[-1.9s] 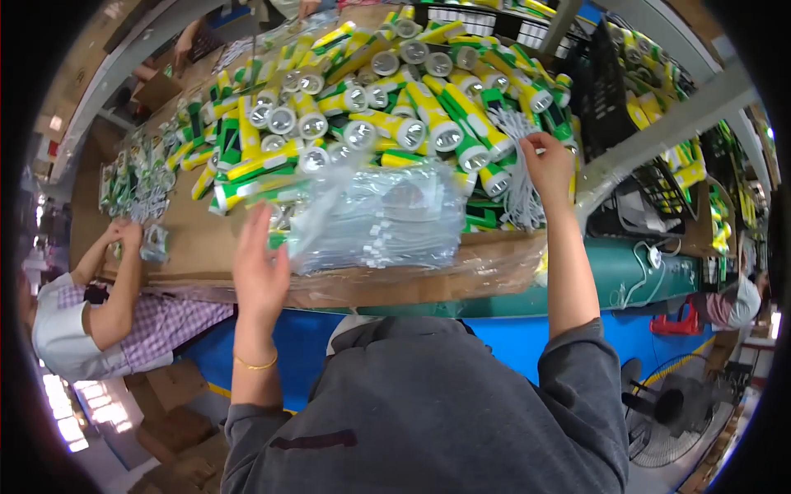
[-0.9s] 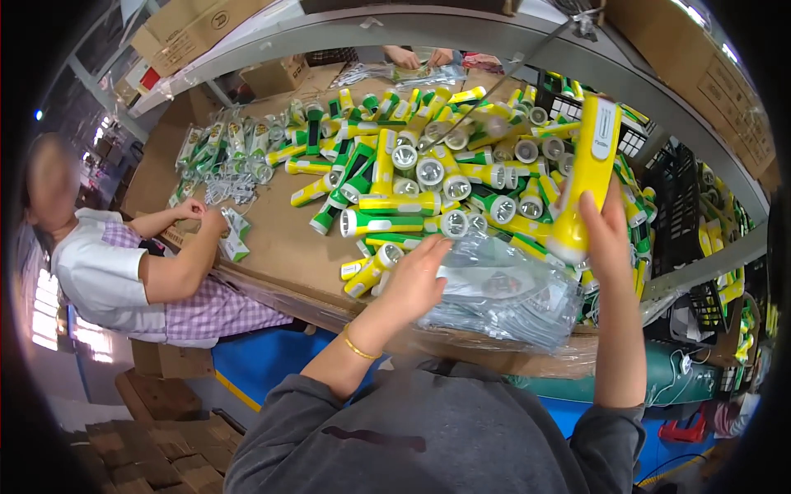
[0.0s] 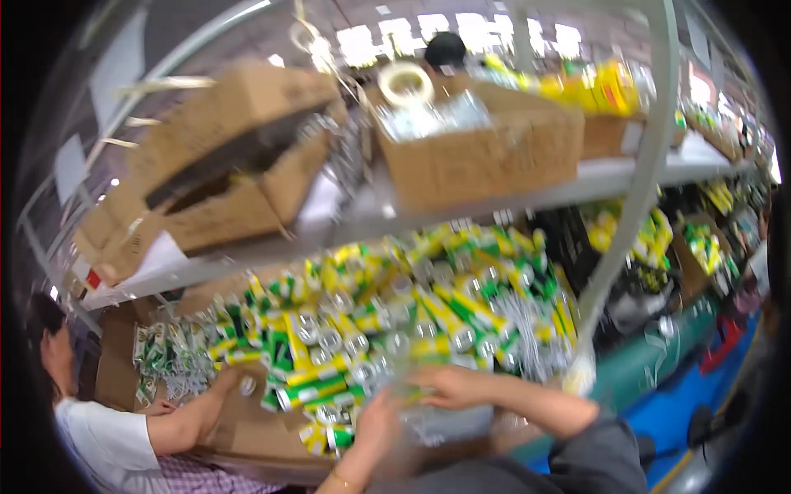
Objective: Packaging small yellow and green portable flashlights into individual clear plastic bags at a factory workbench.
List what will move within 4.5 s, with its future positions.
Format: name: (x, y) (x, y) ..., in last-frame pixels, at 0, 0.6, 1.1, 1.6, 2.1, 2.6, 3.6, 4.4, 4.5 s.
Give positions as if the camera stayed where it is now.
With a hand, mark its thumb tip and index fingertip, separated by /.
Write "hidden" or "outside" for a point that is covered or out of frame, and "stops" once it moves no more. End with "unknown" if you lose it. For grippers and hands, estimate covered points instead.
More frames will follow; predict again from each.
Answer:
short white charging cable: hidden (550, 281) (374, 391) (416, 402) (411, 392) hidden hidden hidden hidden
left hand: (389, 413)/(402, 394) (387, 402)/(381, 377) (390, 407)/(379, 372) (381, 412)/(383, 379) (370, 391)/(362, 380) (430, 394)/(424, 391) (430, 427)/(428, 415) (420, 410)/(422, 395) (423, 410)/(427, 403)
right hand: (419, 397)/(409, 384) (567, 264)/(567, 262) (411, 389)/(402, 386) (457, 386)/(443, 379) (450, 373)/(452, 368) (469, 384)/(467, 384) (450, 419)/(447, 408) (441, 408)/(436, 397) (440, 402)/(445, 396)

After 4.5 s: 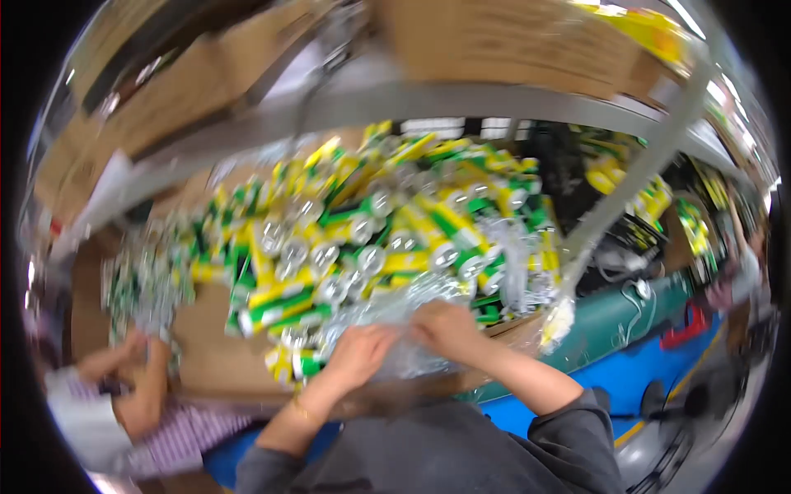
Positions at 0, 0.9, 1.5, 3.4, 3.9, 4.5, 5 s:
clear printed plastic bag: (398, 319) (418, 325) (403, 318) (414, 300) (413, 303) (380, 297) (398, 311)
yellow and green flashlight: hidden hidden hidden (424, 300) (421, 304) (382, 296) (401, 309)
short white charging cable: hidden hidden hidden hidden hidden (510, 241) (485, 220)
left hand: (394, 343)/(398, 334) (390, 329)/(392, 320) (378, 329)/(380, 324) (358, 326)/(379, 295) (379, 315)/(377, 305) (343, 308)/(339, 286) (369, 332)/(361, 297)
right hand: (412, 333)/(418, 326) (427, 320)/(429, 313) (404, 332)/(402, 313) (409, 313)/(406, 297) (424, 315)/(413, 297) (521, 240)/(523, 236) (488, 199)/(484, 190)

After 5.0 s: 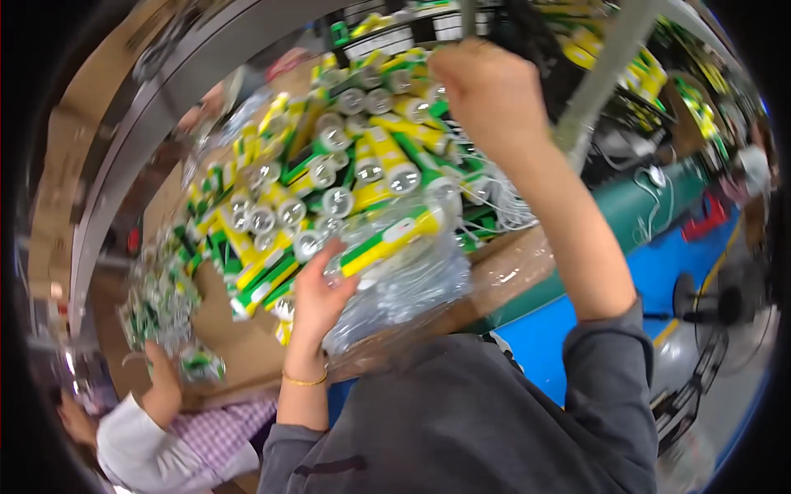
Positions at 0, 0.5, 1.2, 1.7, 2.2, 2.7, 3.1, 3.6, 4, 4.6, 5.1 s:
clear printed plastic bag: (386, 245) (388, 242) (365, 249) (225, 324) (203, 312) stops
yellow and green flashlight: (388, 242) (387, 238) (370, 249) (227, 322) (203, 312) stops
short white charging cable: (447, 117) (376, 268) hidden hidden hidden hidden hidden hidden hidden hidden hidden
clear printed plastic bag: hidden hidden hidden (362, 246) (365, 253) (362, 244) (383, 250) (375, 225) (367, 257) (365, 263) (377, 254)
yellow and green flashlight: hidden hidden hidden hidden hidden (385, 154) (385, 154) (385, 154) (375, 170) (358, 295) (387, 245)
left hand: (356, 277)/(339, 240) (352, 284)/(343, 246) (426, 233)/(420, 228) (169, 339)/(168, 338) (379, 271)/(378, 254) (378, 277)/(379, 270) (378, 275)/(372, 270) (333, 272)/(332, 266) (319, 289)/(322, 284) (348, 300)/(344, 261) (342, 291)/(351, 255)
right hand: (444, 91)/(435, 82) (433, 253)/(424, 249) (430, 234)/(429, 233) (438, 208)/(428, 195) (407, 258)/(402, 248) (431, 239)/(431, 233) (388, 255)/(386, 237) (437, 236)/(434, 229) (365, 185)/(377, 173) (380, 290)/(357, 267) (475, 185)/(471, 168)

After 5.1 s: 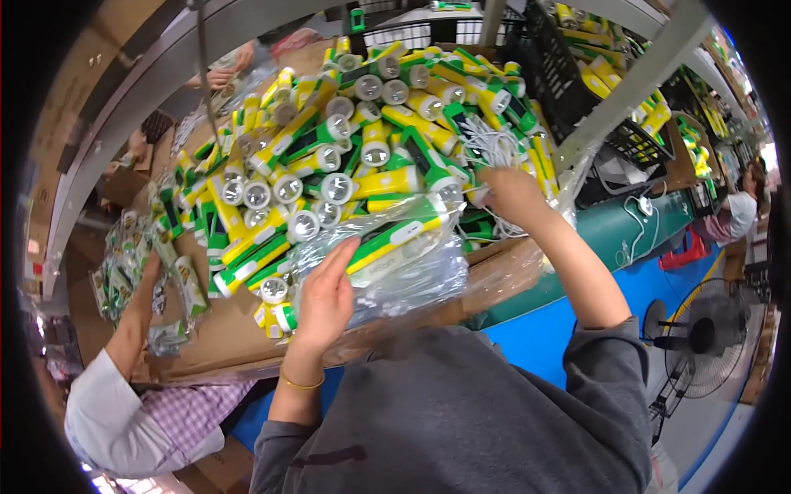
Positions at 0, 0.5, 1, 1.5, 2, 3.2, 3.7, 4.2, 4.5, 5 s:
clear printed plastic bag: (389, 245) (351, 255) (359, 255) (375, 239) (405, 232) hidden hidden hidden hidden hidden
yellow and green flashlight: (395, 237) (370, 238) (366, 251) (375, 233) (411, 233) hidden hidden hidden hidden hidden
short white charging cable: (476, 198) (317, 286) (377, 267) (384, 256) hidden hidden hidden hidden hidden hidden
left hand: (338, 280)/(352, 244) (354, 286)/(353, 254) (347, 288)/(340, 239) (328, 261)/(327, 251) (390, 253)/(389, 248) (356, 271)/(363, 258) (342, 260)/(343, 258) (345, 271)/(344, 265) (351, 265)/(356, 256) (359, 261)/(354, 261)
right hand: (477, 190)/(476, 174) (347, 241)/(333, 248) (441, 248)/(435, 242) (436, 218)/(431, 200) (407, 255)/(402, 248) (395, 275)/(396, 271) (381, 247)/(386, 240) (375, 259)/(376, 254) (426, 238)/(427, 231) (410, 272)/(405, 256)

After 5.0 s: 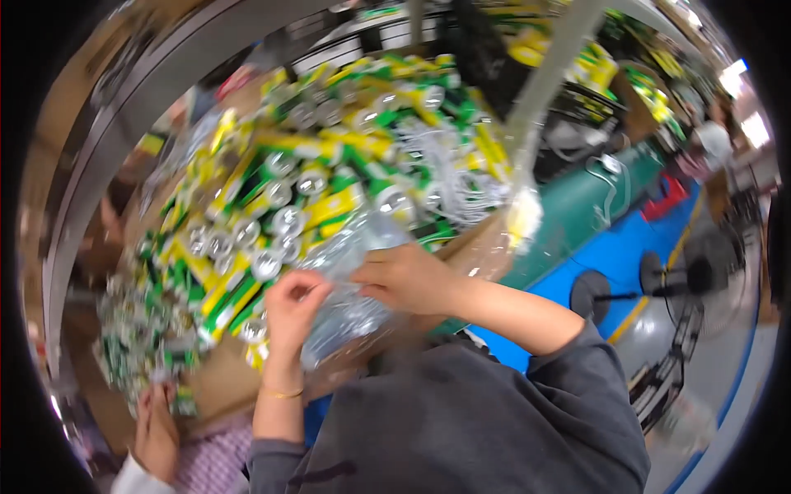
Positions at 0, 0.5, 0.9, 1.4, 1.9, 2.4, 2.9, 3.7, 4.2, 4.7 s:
clear printed plastic bag: (346, 257) (340, 276) (328, 277) (341, 258) (338, 266) (331, 275) (353, 266) (327, 264) (360, 263) (196, 353)
yellow and green flashlight: hidden (350, 151) (306, 196) (361, 253) (348, 263) (330, 279) (356, 261) (335, 264) (361, 260) (197, 350)
short white charging cable: hidden hidden hidden hidden (424, 152) (285, 294) (335, 279) hidden hidden hidden
left hand: (320, 291)/(315, 292) (289, 319)/(290, 316) (286, 304)/(294, 283) (309, 315)/(315, 273) (303, 315)/(312, 285) (294, 317)/(285, 281) (307, 307)/(299, 267) (345, 277)/(334, 267) (275, 303)/(265, 303) (168, 375)/(159, 374)
right hand: (366, 294)/(358, 279) (353, 208)/(359, 168) (311, 253)/(301, 220) (359, 274)/(352, 260) (425, 158)/(431, 159) (320, 285)/(319, 282) (407, 253)/(397, 245) (352, 269)/(346, 260) (414, 224)/(415, 224) (396, 250)/(392, 240)

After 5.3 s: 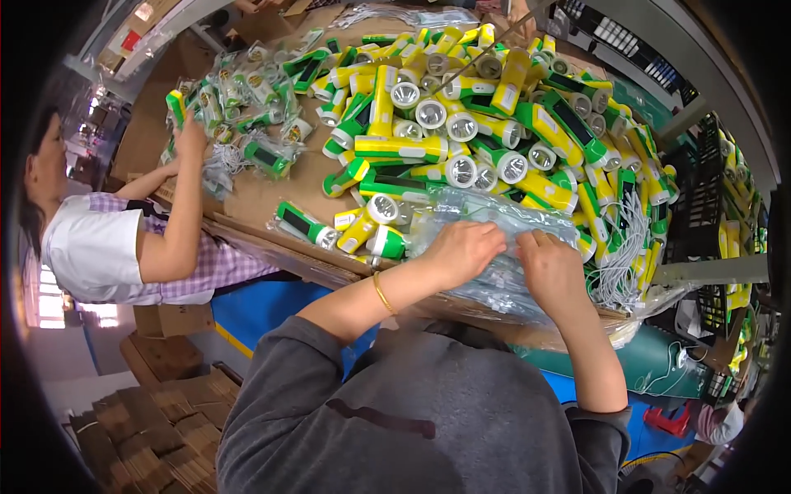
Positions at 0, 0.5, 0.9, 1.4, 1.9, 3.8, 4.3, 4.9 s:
clear printed plastic bag: (501, 235) (498, 242) (502, 233) (515, 230) (512, 229) (522, 248) (500, 227) (507, 246)
yellow and green flashlight: hidden hidden hidden hidden hidden (521, 247) (498, 228) (505, 247)
short white charging cable: hidden hidden hidden hidden hidden hidden (600, 271) (507, 238)
left hand: (497, 255)/(496, 247) (490, 268)/(500, 257) (497, 248)/(496, 246) (483, 226)/(485, 218) (501, 247)/(508, 241) (460, 238)/(489, 220) (447, 226)/(465, 204) (486, 265)/(504, 215)
right hand: (524, 254)/(529, 258) (512, 276)/(513, 258) (510, 263)/(509, 254) (511, 228)/(514, 225) (575, 264)/(575, 260) (567, 283)/(563, 265) (581, 293)/(583, 290) (528, 259)/(523, 254)

